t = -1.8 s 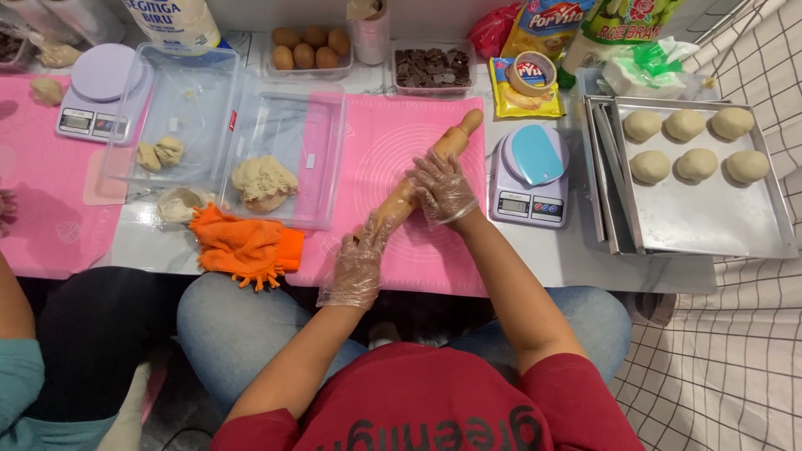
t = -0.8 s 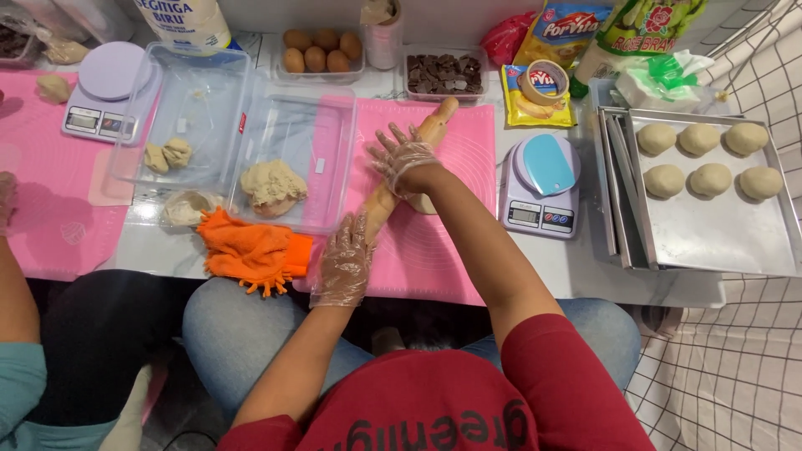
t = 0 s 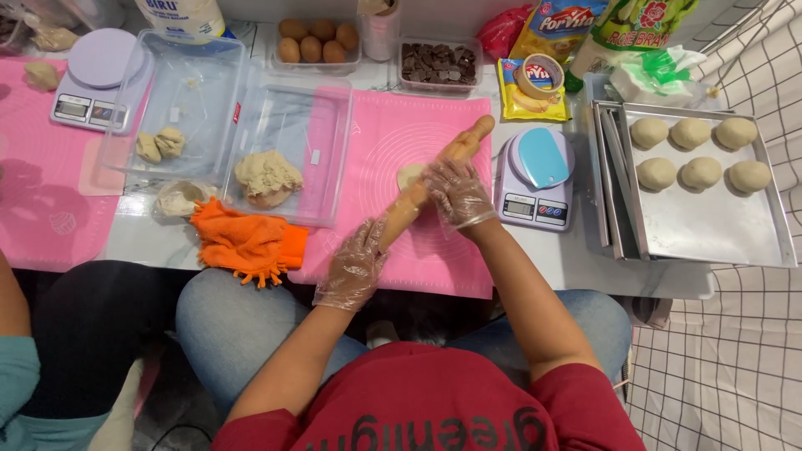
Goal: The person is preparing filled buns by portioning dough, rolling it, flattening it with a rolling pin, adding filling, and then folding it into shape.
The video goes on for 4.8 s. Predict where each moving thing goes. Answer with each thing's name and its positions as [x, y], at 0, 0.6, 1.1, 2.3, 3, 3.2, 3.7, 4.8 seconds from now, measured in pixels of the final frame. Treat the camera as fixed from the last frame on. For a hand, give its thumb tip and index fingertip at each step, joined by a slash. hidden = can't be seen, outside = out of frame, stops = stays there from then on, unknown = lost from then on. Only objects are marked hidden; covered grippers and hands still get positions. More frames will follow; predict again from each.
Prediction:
wooden rolling pin: [426, 187] [435, 198] [438, 205] [435, 206] [397, 182] [414, 189] [418, 194] [365, 167]
left hand: [387, 252]/[382, 221] [390, 266]/[398, 247] [399, 274]/[397, 237] [385, 274]/[384, 232] [383, 254]/[365, 219] [386, 255]/[371, 219] [389, 274]/[377, 229] [375, 241]/[354, 223]
right hand: [430, 194]/[422, 178] [432, 197]/[426, 175] [442, 209]/[437, 182] [435, 210]/[429, 177] [348, 151]/[357, 119] [383, 169]/[396, 138] [485, 225]/[495, 188] [456, 230]/[455, 203]

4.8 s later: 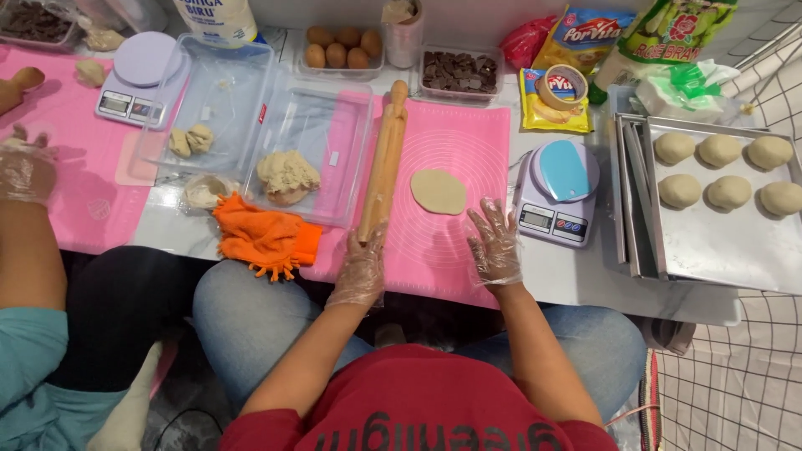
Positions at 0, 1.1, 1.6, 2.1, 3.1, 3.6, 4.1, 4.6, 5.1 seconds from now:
small bunch of chocolate chunks: hidden hidden hidden hidden hidden hidden hidden [477, 185] [491, 204]
left hand: [386, 243]/[366, 225] [408, 254]/[413, 234] [404, 250]/[410, 236] [401, 248]/[410, 234] [405, 251]/[412, 236] [408, 250]/[413, 236] [410, 236]/[412, 201] [387, 250]/[381, 210] [384, 269]/[357, 219]
right hand: [467, 237]/[468, 211] [499, 133]/[503, 124] [473, 71]/[477, 68] [477, 83]/[483, 59] [463, 91]/[459, 85] [463, 84]/[459, 84] [477, 66]/[474, 61] [474, 189]/[475, 188] [492, 212]/[495, 207]

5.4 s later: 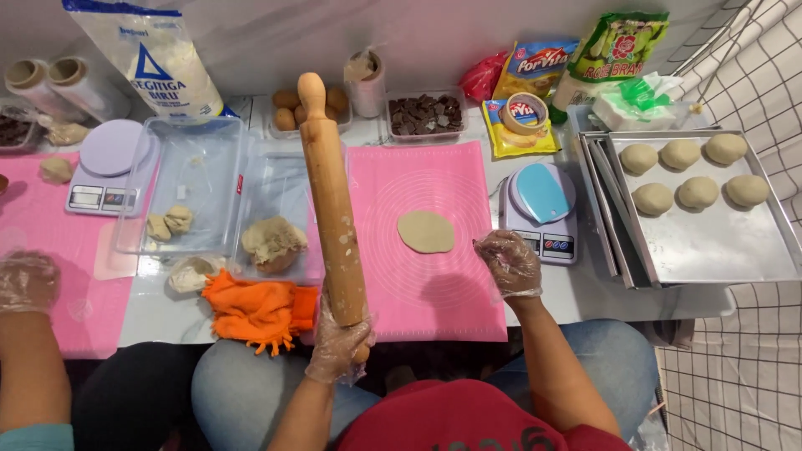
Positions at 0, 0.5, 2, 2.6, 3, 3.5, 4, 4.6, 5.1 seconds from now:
wooden rolling pin: [335, 219] [341, 210] [358, 228] [356, 226] [356, 226] [356, 226] [356, 226] [360, 232] [367, 241]
small bunch of chocolate chunks: [475, 243] [464, 242] [421, 230] [425, 230] [422, 229] [423, 227] [419, 230] [422, 230] [426, 230]
left hand: [375, 317]/[335, 270] [379, 308]/[335, 266] [377, 307]/[341, 280] [423, 254]/[413, 237] [423, 240]/[415, 230] [422, 236]/[416, 230] [404, 267]/[401, 247] [384, 311]/[355, 277] [395, 334]/[370, 294]
right hand: [478, 249]/[481, 245] [463, 248]/[463, 241] [419, 231]/[415, 218] [434, 223]/[429, 205] [426, 224]/[424, 207] [420, 225]/[417, 212] [433, 236]/[419, 233] [397, 213]/[390, 207] [376, 280]/[374, 266]

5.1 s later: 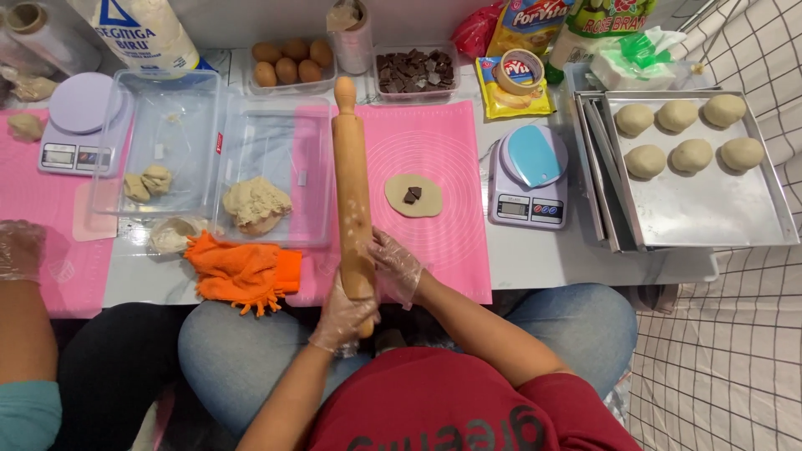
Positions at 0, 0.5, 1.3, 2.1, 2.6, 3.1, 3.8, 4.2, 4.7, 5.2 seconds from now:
wooden rolling pin: [353, 207] [382, 215] [354, 212] [342, 196] stops
left hand: [381, 299]/[357, 260] [365, 291]/[367, 269] [375, 296]/[337, 257] [371, 265]/[328, 250] [379, 247]/[354, 220] [405, 221]/[395, 188] [413, 222]/[412, 195] [410, 218]/[402, 201] [411, 215]/[410, 188] [410, 212]/[411, 192]
right hand: [362, 246]/[361, 233] [346, 259]/[361, 235] [390, 198]/[379, 195] [392, 189]/[395, 184] [396, 188]/[402, 185] [402, 184]/[404, 184] [407, 187]/[410, 178] [416, 200]/[418, 190] [429, 190]/[430, 185] [424, 183]/[422, 179]

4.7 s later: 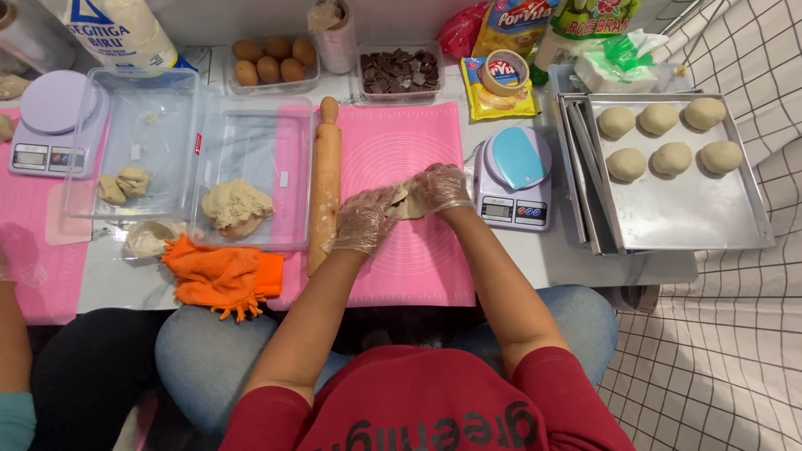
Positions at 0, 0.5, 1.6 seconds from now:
right hand: [416, 190]/[417, 185] [411, 183]/[409, 180] [404, 199]/[405, 198]

